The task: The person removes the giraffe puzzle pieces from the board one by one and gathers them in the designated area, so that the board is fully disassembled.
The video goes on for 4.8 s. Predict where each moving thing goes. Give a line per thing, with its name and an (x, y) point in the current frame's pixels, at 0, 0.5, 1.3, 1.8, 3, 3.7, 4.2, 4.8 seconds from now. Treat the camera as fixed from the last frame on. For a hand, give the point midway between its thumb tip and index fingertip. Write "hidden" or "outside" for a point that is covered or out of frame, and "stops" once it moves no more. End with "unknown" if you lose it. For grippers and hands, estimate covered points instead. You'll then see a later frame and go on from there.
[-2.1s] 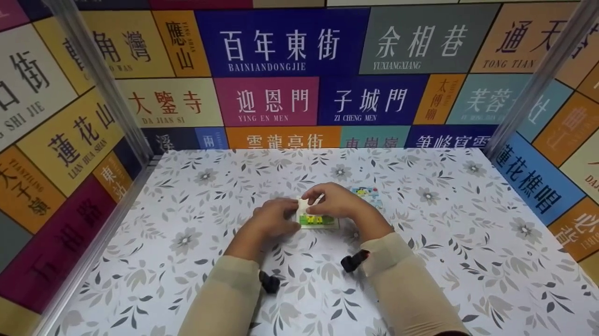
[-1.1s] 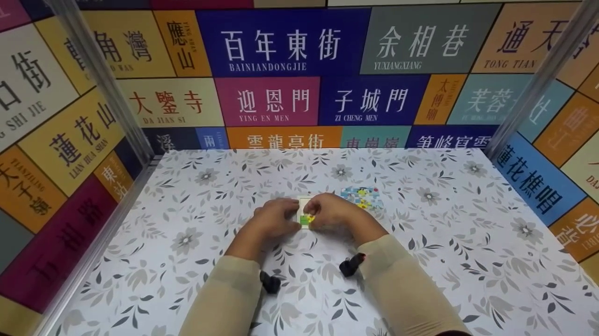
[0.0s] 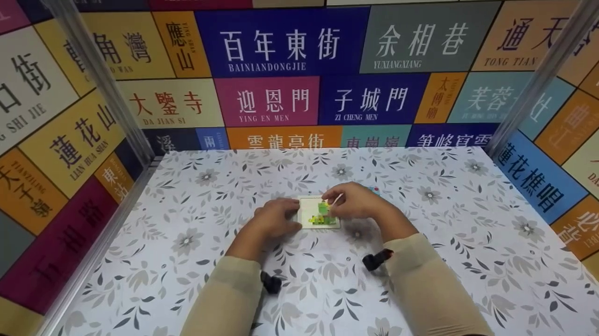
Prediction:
green puzzle piece with a yellow patch: (324, 208) (350, 206) (351, 215) stops
yellow and green giraffe puzzle piece: (317, 220) (317, 220) (317, 220) (317, 220) (317, 220) (318, 219) (318, 219) (333, 206)
right hand: (332, 203) (357, 203) (358, 210) (344, 203) (324, 217) (324, 218) (325, 216) (341, 203)

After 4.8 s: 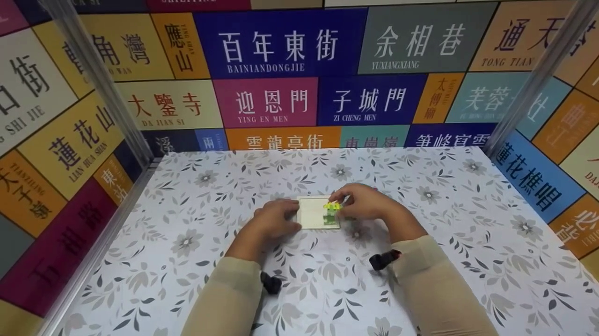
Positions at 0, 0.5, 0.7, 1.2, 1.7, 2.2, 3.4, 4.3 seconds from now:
yellow and green giraffe puzzle piece: (332, 206) (363, 208) (363, 211) (363, 214) stops
right hand: (340, 204) (371, 204) (372, 207) (371, 209) (371, 210) (365, 206) (335, 217) (342, 209)

